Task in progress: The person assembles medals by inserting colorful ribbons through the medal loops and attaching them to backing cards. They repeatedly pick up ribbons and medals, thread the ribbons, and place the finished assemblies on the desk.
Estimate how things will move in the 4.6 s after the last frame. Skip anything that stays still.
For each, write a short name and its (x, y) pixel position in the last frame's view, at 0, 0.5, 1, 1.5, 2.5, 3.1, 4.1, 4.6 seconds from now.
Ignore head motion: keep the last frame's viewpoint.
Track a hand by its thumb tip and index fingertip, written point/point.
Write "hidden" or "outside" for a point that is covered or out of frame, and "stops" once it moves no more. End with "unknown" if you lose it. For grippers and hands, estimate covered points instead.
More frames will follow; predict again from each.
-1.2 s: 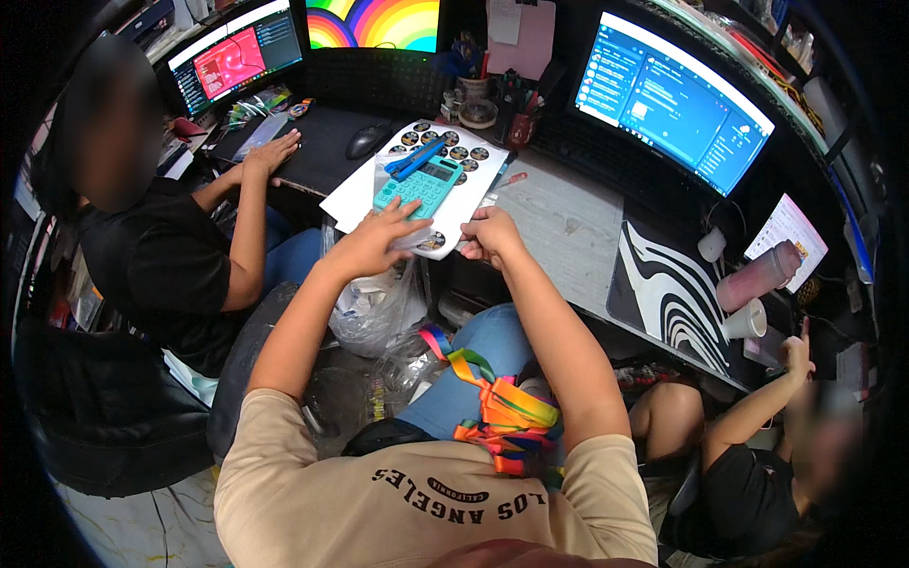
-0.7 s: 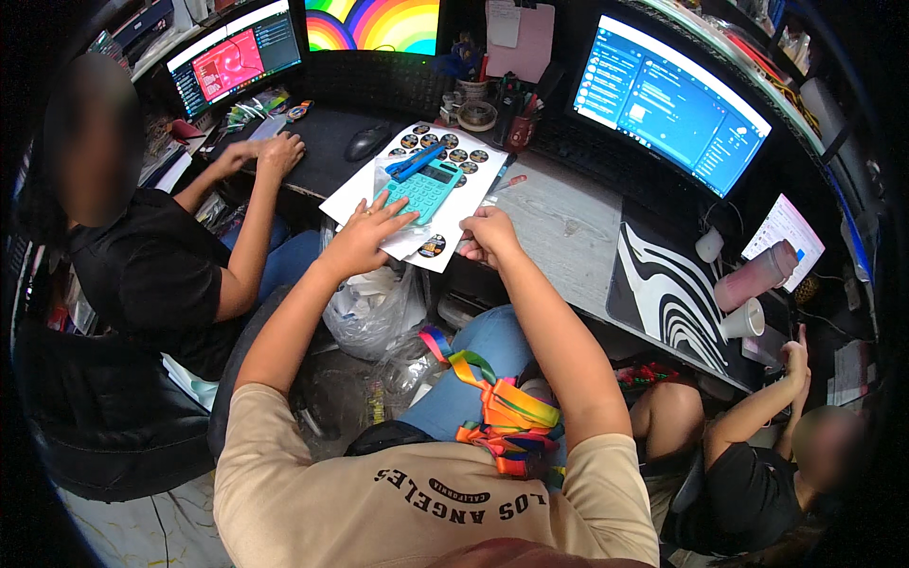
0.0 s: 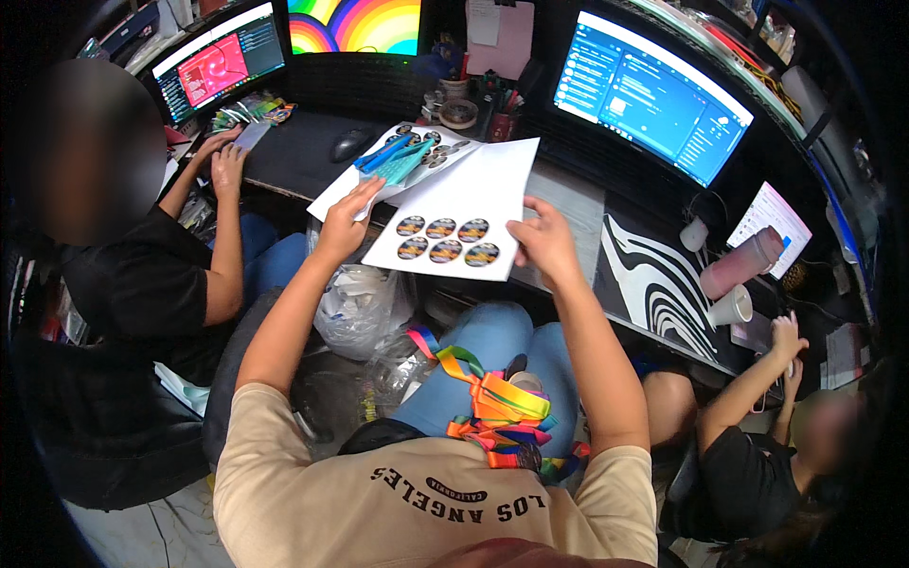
white sheet with six round stickers: (462, 210) (571, 260) (568, 262) (568, 262) (558, 268) (554, 281) (548, 321) (551, 325)
medal with rainbow ribbon: (426, 344) (426, 344) (426, 344) (493, 414) (469, 315) (485, 319) (477, 346) (476, 350)
left hand: (370, 209)/(384, 180) (398, 287)/(433, 234) (475, 397)/(494, 378) (464, 449)/(484, 451) (494, 290)/(498, 289) (521, 320)/(529, 318) (525, 354)/(536, 359) (525, 360)/(539, 360)
right hand: (508, 227)/(517, 203) (626, 293)/(644, 278) (531, 408)/(536, 395) (518, 365)/(518, 356) (536, 289)/(551, 270) (551, 319)/(558, 308) (559, 360)/(572, 349) (556, 367)/(566, 357)

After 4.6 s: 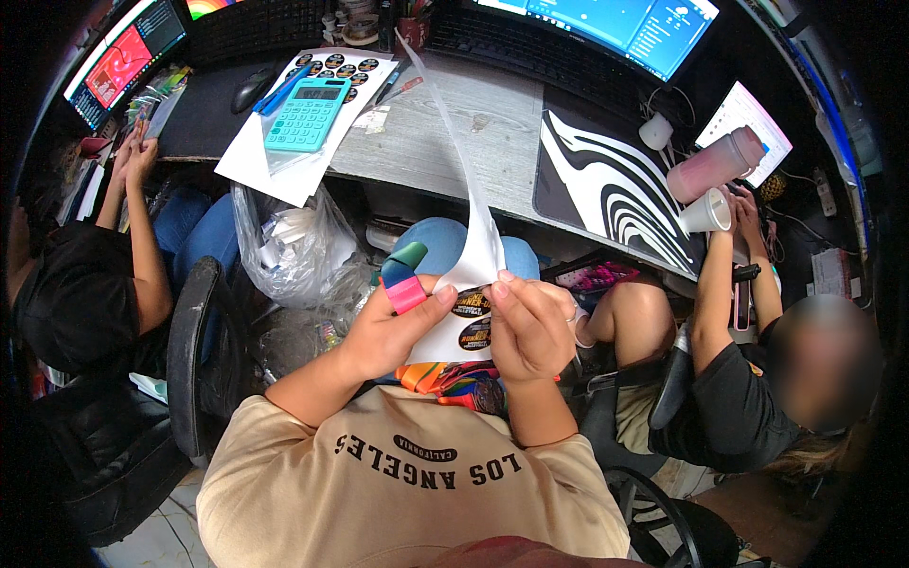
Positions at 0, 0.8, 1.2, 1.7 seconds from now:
left hand: (445, 291)/(465, 289) (446, 291)/(466, 287) (456, 305)/(471, 296) (458, 309)/(477, 299)
right hand: (489, 294)/(494, 284) (480, 299)/(492, 277) (490, 298)/(488, 286) (484, 307)/(486, 304)

